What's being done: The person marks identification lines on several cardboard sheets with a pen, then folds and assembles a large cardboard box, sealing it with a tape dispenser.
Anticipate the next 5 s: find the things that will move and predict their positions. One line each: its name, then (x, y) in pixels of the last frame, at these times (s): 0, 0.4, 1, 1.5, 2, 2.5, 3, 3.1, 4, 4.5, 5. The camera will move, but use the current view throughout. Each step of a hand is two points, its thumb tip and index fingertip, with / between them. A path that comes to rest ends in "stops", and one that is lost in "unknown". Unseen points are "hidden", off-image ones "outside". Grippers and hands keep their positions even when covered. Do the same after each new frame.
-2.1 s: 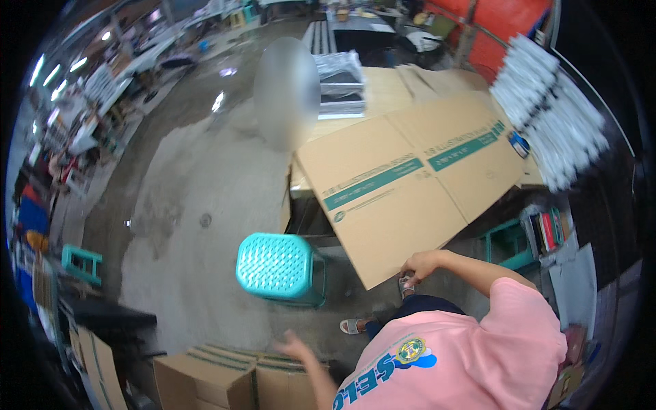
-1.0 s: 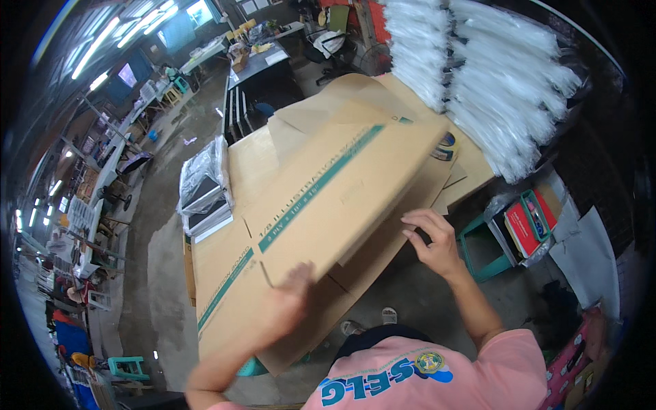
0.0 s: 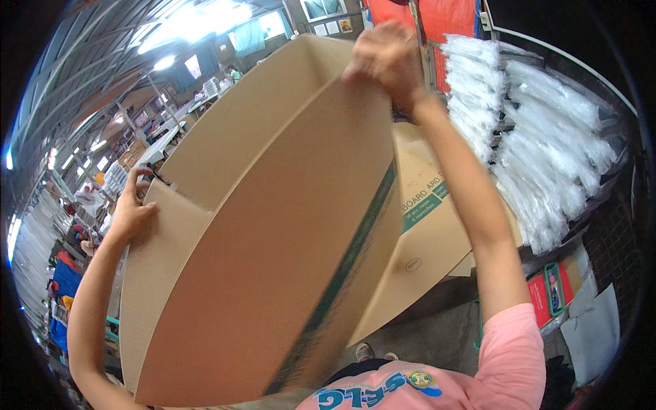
large cardboard box with green stripe: (272, 225) (318, 198) (323, 199) (340, 178) (351, 160) (359, 185) (350, 198) (336, 201) (367, 193) (357, 200) (350, 203)
blue tape dispenser: (477, 207) (477, 207) (477, 207) (477, 207) hidden hidden hidden hidden hidden (473, 199) (486, 130)
left hand: (152, 205)/(150, 173) (229, 162)/(214, 176) (283, 126)/(259, 146) (341, 182)/(335, 168) (316, 78)/(297, 56) (336, 131)/(332, 126) (276, 102)/(272, 101) (206, 71)/(200, 71) (293, 192)/(280, 173) (323, 179)/(319, 158) (321, 178)/(319, 159)
right hand: (338, 71)/(361, 53) (478, 103)/(482, 46) (330, 71)/(357, 20) (383, 250)/(350, 217) (404, 255)/(366, 234) (445, 263)/(407, 251) (374, 195)/(367, 163) (365, 199)/(358, 166) (420, 172)/(422, 140) (466, 221)/(470, 191) (494, 150)/(502, 114)

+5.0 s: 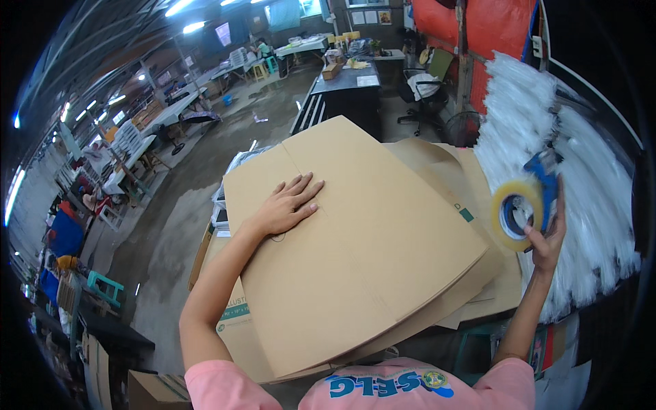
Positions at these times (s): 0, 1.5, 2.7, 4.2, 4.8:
large cardboard box with green stripe: (343, 241) (361, 244) (359, 272) (341, 258) (358, 254)
blue tape dispenser: (527, 203) (334, 211) (332, 196) (422, 355) (421, 342)
left hand: (314, 206)/(317, 180) (258, 114)/(255, 119) (305, 128)/(298, 138) (362, 350)/(397, 283) (375, 345)/(407, 321)
right hand: (527, 227)/(548, 180) (296, 215)/(303, 174) (285, 183)/(307, 159) (406, 377)/(421, 357) (396, 376)/(402, 359)

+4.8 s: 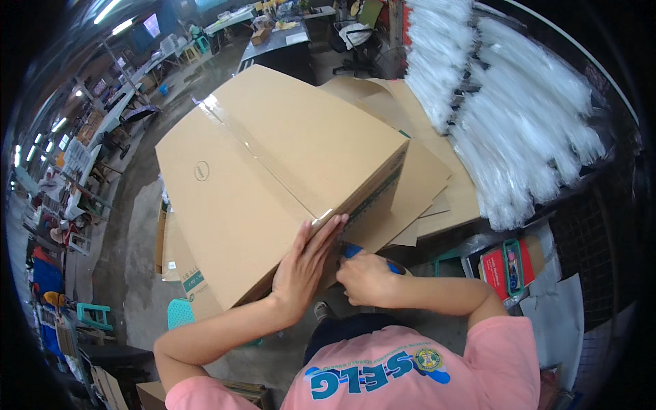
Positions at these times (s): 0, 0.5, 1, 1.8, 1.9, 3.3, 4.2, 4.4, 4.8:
large cardboard box with green stripe: (282, 179) (274, 184) (283, 170) (160, 180) (114, 201) (139, 333) (146, 316) stops
large cardboard box with green stripe: (405, 200) (405, 200) (405, 200) (405, 200) (405, 200) (405, 200) (261, 222) (275, 209) (274, 192)
blue tape dispenser: (374, 261) (365, 263) (419, 176) (414, 168) (414, 168) (414, 168) (414, 168) (421, 172) (450, 162)
left hand: (315, 262)/(339, 230) (324, 266)/(334, 243) (372, 302)/(380, 282) (90, 298)/(67, 267) (58, 339)/(53, 293) (163, 368)/(152, 365) (313, 309)/(303, 278) (313, 310)/(304, 277) (280, 302)/(285, 277)
right hand: (352, 296)/(353, 277) (344, 279)/(339, 262) (416, 196)/(416, 172) (346, 50)/(301, 64) (267, 39)/(209, 78) (153, 296)/(147, 281) (361, 263)/(369, 248) (421, 189)/(434, 173) (432, 165)/(441, 150)

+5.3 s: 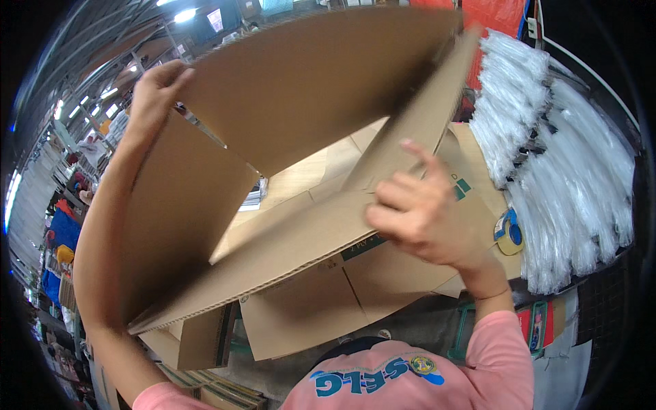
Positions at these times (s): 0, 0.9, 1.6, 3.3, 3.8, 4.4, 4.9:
large cardboard box with green stripe: (287, 174) (347, 182) (388, 167) (377, 200) (361, 219) (363, 209) (359, 205)
blue tape dispenser: (508, 232) (508, 232) (508, 232) (508, 232) (508, 232) (499, 212) (537, 192)
left hand: (192, 69)/(192, 78) (310, 189)/(285, 179) (370, 54)/(362, 8) (344, 181)/(346, 153) (335, 194)/(340, 156) (355, 185)/(363, 158) (321, 142)/(327, 127)
right hand: (381, 223)/(376, 217) (608, 213)/(622, 157) (448, 293)/(435, 261) (415, 193)/(423, 151) (428, 183)/(420, 144) (496, 220)/(505, 205) (538, 228)/(579, 185)

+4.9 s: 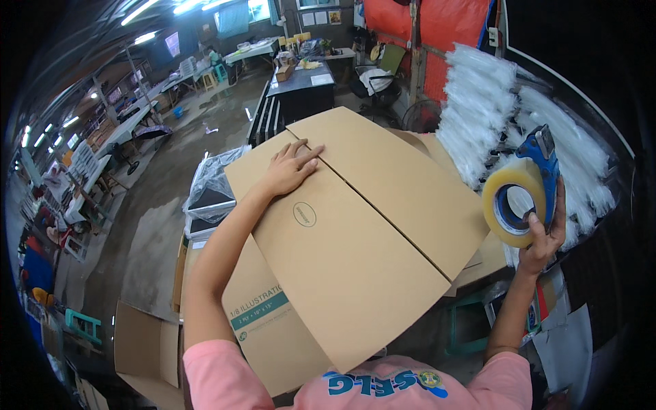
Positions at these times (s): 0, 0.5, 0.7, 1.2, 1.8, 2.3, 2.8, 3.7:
large cardboard box with green stripe: (354, 225) (343, 227) (348, 228) (356, 228) (347, 234) (352, 239) (352, 239) (348, 246)
blue tape dispenser: (525, 190) (460, 191) (467, 197) (354, 176) (355, 175) (361, 176) (339, 163) (322, 156)
left hand: (317, 166)/(320, 150) (293, 136)/(283, 124) (297, 140)/(291, 131) (303, 140)/(293, 135) (294, 139)/(278, 136) (325, 87)/(334, 137) (324, 134)/(327, 136) (279, 135)/(272, 128)
right hand: (534, 219)/(561, 179) (484, 209)/(472, 188) (488, 217)/(480, 193) (373, 191)/(374, 150) (372, 194)/(377, 150) (370, 199)/(372, 156) (348, 169)/(353, 139) (315, 154)/(323, 141)

